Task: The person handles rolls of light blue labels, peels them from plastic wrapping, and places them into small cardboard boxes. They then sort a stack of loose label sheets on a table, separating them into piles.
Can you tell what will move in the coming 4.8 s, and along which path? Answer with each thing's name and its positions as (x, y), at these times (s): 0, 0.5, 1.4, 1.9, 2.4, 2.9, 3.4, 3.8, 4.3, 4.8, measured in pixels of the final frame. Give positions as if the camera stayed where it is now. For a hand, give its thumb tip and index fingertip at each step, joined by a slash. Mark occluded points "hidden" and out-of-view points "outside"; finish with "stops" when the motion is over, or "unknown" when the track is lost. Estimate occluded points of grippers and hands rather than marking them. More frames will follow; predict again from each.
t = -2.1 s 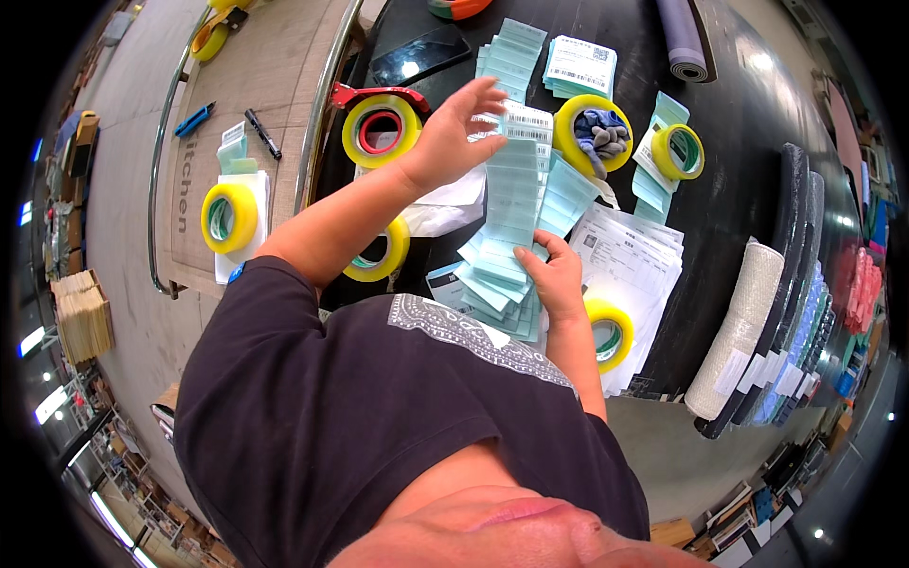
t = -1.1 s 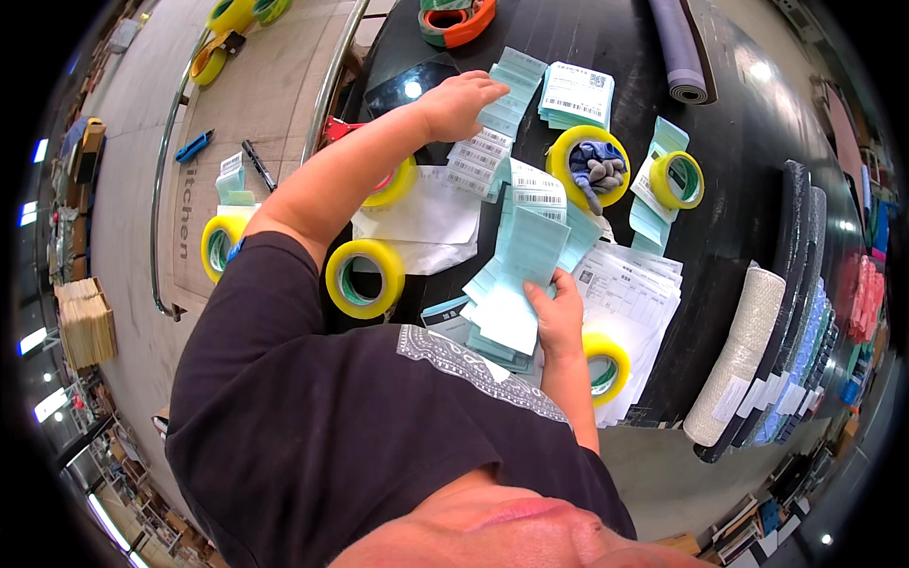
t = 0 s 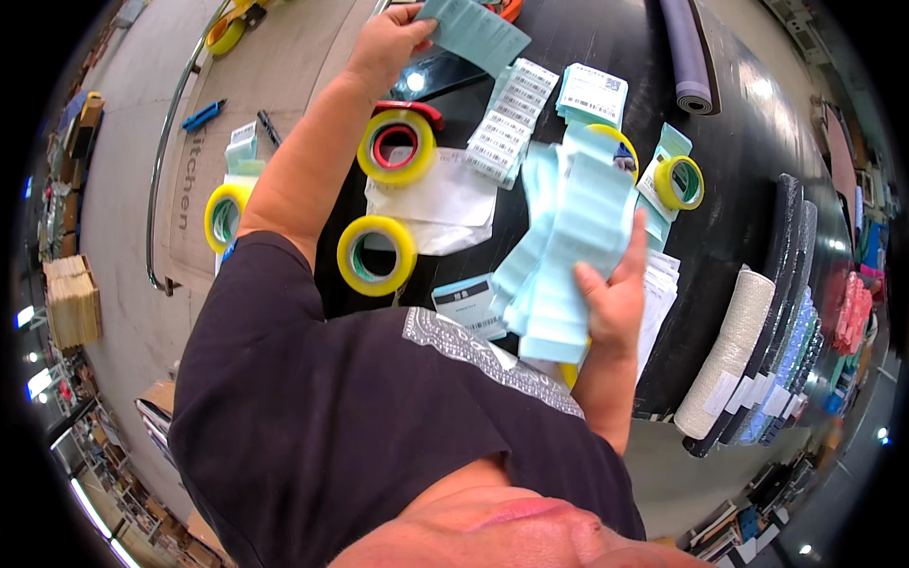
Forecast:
bunch of light blue label strips: (571, 241) (554, 90) (518, 122) (521, 112) (501, 117) stops
single light blue label strip: (476, 31) (343, 81) (410, 183) (437, 225) (328, 216) (250, 258) (334, 238) (444, 286) (433, 291) (488, 196)
yellow tape roll: (376, 256) (376, 256) (376, 256) (376, 256) (375, 255) (442, 161) (515, 107) stops
left hand: (434, 22)/(439, 13) (323, 73)/(337, 59) (478, 199)/(486, 197) (481, 193)/(486, 193) (335, 147)/(335, 147) (250, 192)/(257, 175) (330, 173)/(339, 145) (451, 208)/(458, 175) (441, 239)/(452, 216) (498, 154)/(507, 154)
right hand: (582, 266)/(628, 210) (547, 101)/(557, 71) (525, 92)/(548, 92) (525, 71)/(531, 58) (405, 240)/(428, 217) (473, 153)/(490, 138) (540, 106)/(570, 97) (485, 286)/(495, 236) (569, 246)/(579, 225) (600, 105)/(622, 68)

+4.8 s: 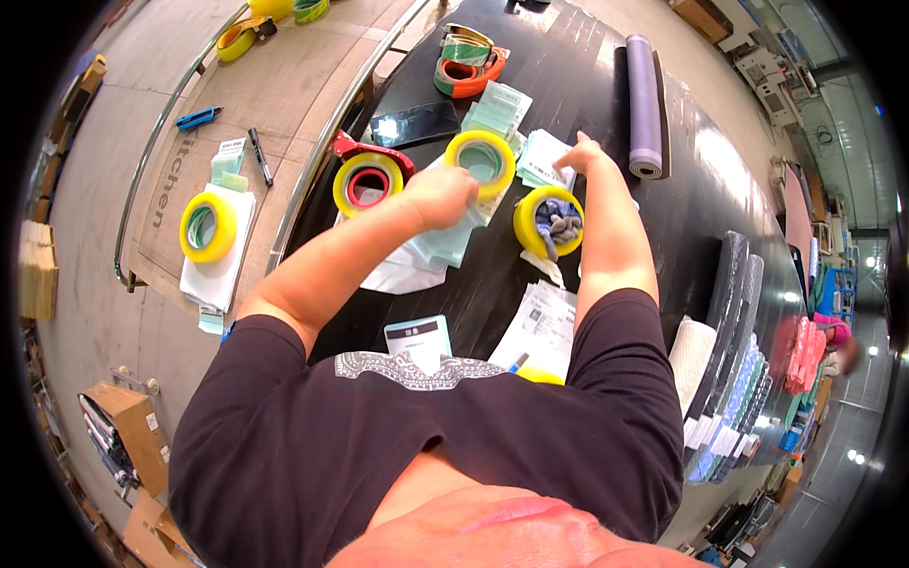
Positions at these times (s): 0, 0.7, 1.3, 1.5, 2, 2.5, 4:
single light blue label strip: (446, 241) (462, 247) (458, 249) (459, 251) (446, 249) (433, 361) (494, 385)
stack of square printed labels: (547, 160) (580, 138) (510, 132) (500, 132) (492, 148) hidden hidden
left hand: (459, 205)/(466, 206) (462, 217)/(465, 217) (459, 219)/(459, 219) (463, 217)/(463, 217) (441, 216)/(441, 208) (399, 365)/(424, 307) (481, 387)/(485, 392)
right hand: (556, 167)/(582, 134) (597, 139)/(594, 126) (517, 133)/(515, 120) (514, 123)/(515, 118) (470, 254)/(459, 232) (453, 376)/(464, 349) (530, 398)/(543, 377)

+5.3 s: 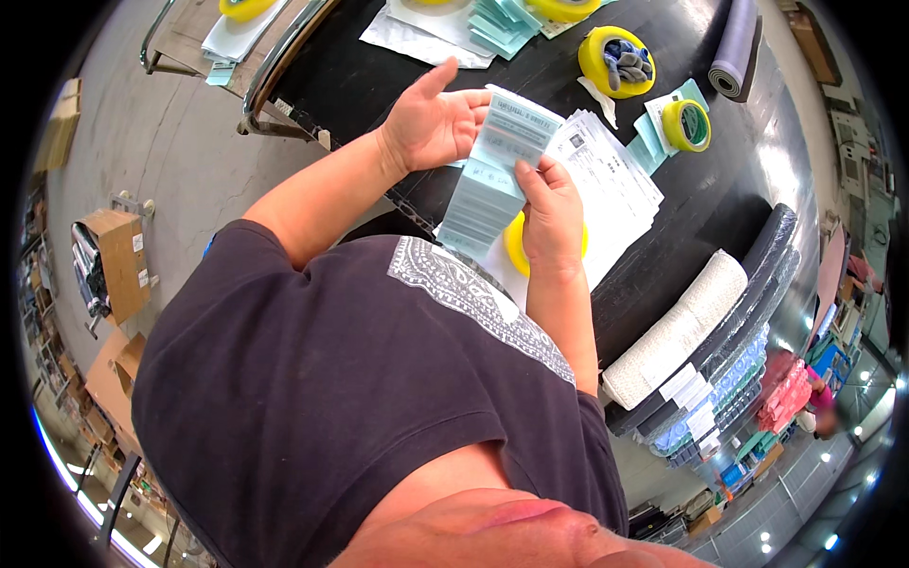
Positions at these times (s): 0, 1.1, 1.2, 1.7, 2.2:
left hand: (465, 67)/(516, 94) (489, 146)/(497, 149) (487, 148)/(493, 152) (486, 131)/(490, 136) (473, 150)/(472, 154)
right hand: (519, 165)/(515, 152) (525, 175)/(531, 153) (526, 173)/(532, 152) (513, 183)/(522, 162) (520, 174)/(536, 149)

